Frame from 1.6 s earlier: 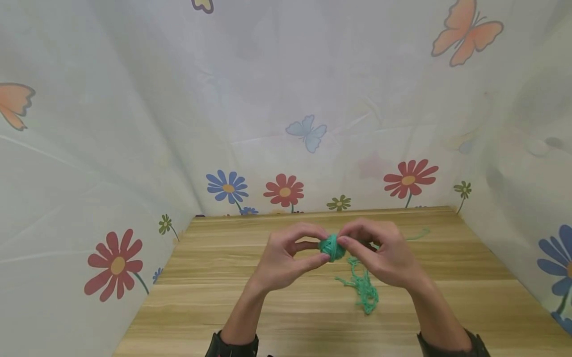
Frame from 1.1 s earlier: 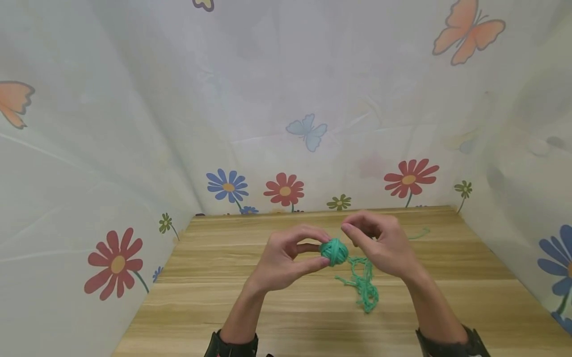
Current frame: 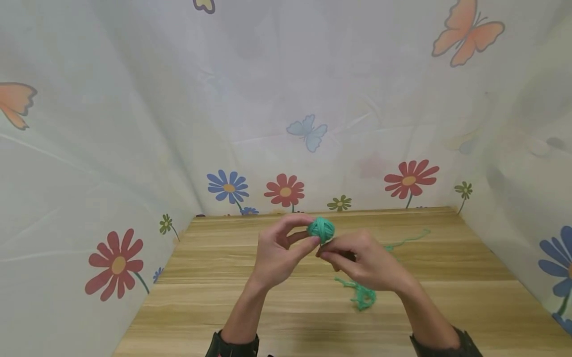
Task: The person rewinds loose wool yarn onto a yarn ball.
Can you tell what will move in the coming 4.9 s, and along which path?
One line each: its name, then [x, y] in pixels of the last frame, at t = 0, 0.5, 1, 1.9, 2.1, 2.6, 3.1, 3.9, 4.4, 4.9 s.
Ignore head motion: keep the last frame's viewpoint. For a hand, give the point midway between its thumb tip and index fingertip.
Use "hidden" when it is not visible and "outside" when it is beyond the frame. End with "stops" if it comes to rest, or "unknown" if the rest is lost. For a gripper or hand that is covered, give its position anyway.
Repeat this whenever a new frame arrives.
green yarn ball: [322, 231] [323, 231] [332, 244] [334, 249] [332, 243] [320, 227] [327, 233] [336, 253] [337, 257] [326, 236]
left hand: [319, 231] [321, 232] [330, 244] [330, 248] [327, 243] [319, 229] [325, 233] [332, 251] [330, 254] [322, 235]
right hand: [325, 258] [336, 259] [346, 237] [344, 224] [335, 233] [327, 260] [341, 260] [347, 237] [349, 227] [330, 248]

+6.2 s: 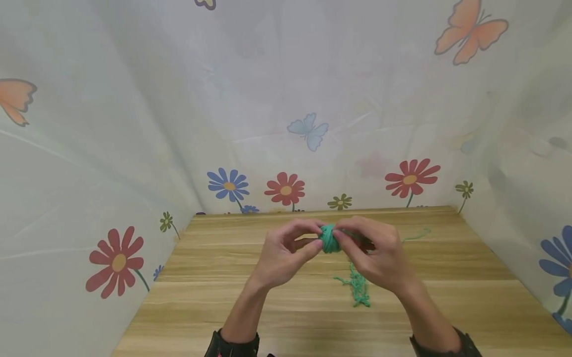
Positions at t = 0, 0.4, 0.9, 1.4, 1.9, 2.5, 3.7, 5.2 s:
green yarn ball: [330, 239] [327, 238] [334, 253] [329, 242] [318, 228] [327, 243] [325, 236] [332, 244]
left hand: [325, 238] [328, 241] [331, 253] [323, 243] [316, 231] [327, 245] [320, 237] [330, 246]

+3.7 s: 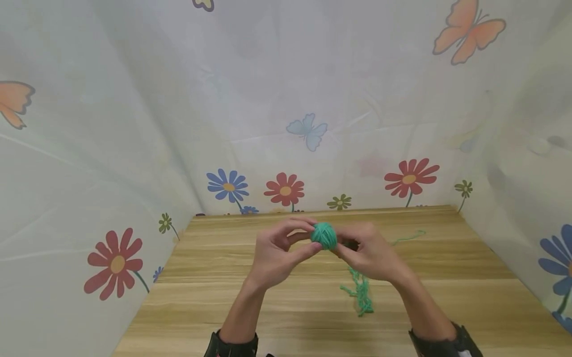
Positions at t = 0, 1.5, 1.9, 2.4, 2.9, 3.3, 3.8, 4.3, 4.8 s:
green yarn ball: [324, 236] [332, 245] [334, 250] [336, 253] [322, 232] [319, 226] [326, 237] [333, 250] [335, 253]
loose green yarn: [362, 294] [365, 291] [366, 288] [367, 280] [360, 289] [364, 296] [362, 300] [365, 298] [363, 294]
left hand: [320, 238] [330, 246] [331, 252] [330, 253] [318, 234] [317, 229] [324, 239] [329, 250] [330, 254]
right hand: [330, 246] [339, 242] [340, 236] [339, 229] [331, 252] [335, 263] [339, 247] [342, 239] [342, 232]

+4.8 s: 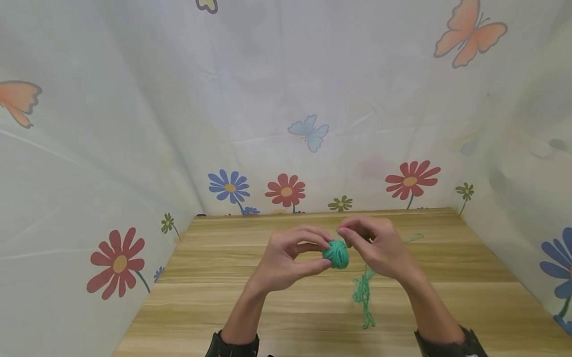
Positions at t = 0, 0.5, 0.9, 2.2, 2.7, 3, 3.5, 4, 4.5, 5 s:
green yarn ball: [336, 254] [334, 245] [324, 231] [336, 254] [334, 253] [328, 241] [322, 231] [328, 242] [334, 253] [337, 258]
loose green yarn: [364, 295] [366, 295] [361, 298] [364, 286] [364, 286] [361, 290] [362, 298] [365, 291] [367, 288] [365, 282]
left hand: [331, 255] [327, 247] [319, 233] [332, 255] [328, 254] [323, 243] [319, 234] [328, 244] [329, 254] [330, 258]
right hand: [343, 233] [335, 242] [332, 258] [342, 235] [335, 236] [332, 249] [334, 267] [340, 252] [342, 242] [344, 228]

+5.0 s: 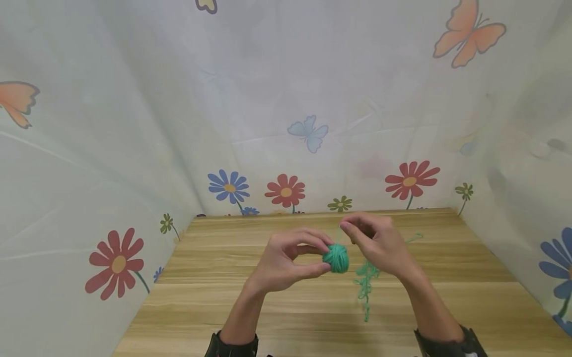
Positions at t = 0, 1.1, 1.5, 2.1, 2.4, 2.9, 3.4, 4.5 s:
green yarn ball: [337, 258] [323, 232] [327, 239] [333, 254] [337, 259] [333, 248] [323, 233] [335, 253]
loose green yarn: [366, 282] [363, 293] [366, 287] [365, 284] [366, 283] [364, 285] [366, 292] [370, 294]
left hand: [330, 258] [319, 235] [325, 241] [329, 254] [331, 258] [325, 249] [318, 235] [330, 254]
right hand: [344, 228] [336, 265] [342, 251] [341, 244] [342, 238] [334, 240] [332, 261] [344, 247]

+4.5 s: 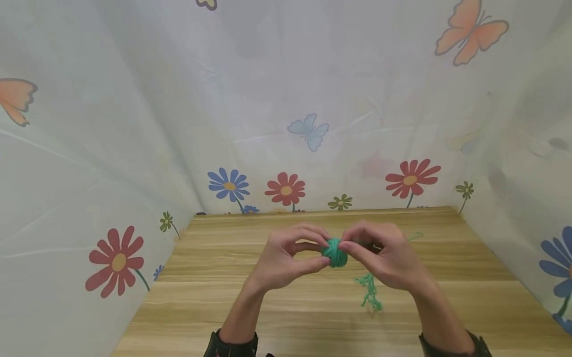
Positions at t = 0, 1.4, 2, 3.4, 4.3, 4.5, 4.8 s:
green yarn ball: [335, 252] [332, 248] [321, 229] [336, 256] [328, 238] [324, 232] [321, 228]
left hand: [330, 253] [324, 249] [316, 231] [330, 256] [322, 241] [317, 235] [317, 232]
right hand: [344, 246] [335, 236] [328, 258] [342, 237] [334, 250] [331, 255] [334, 261]

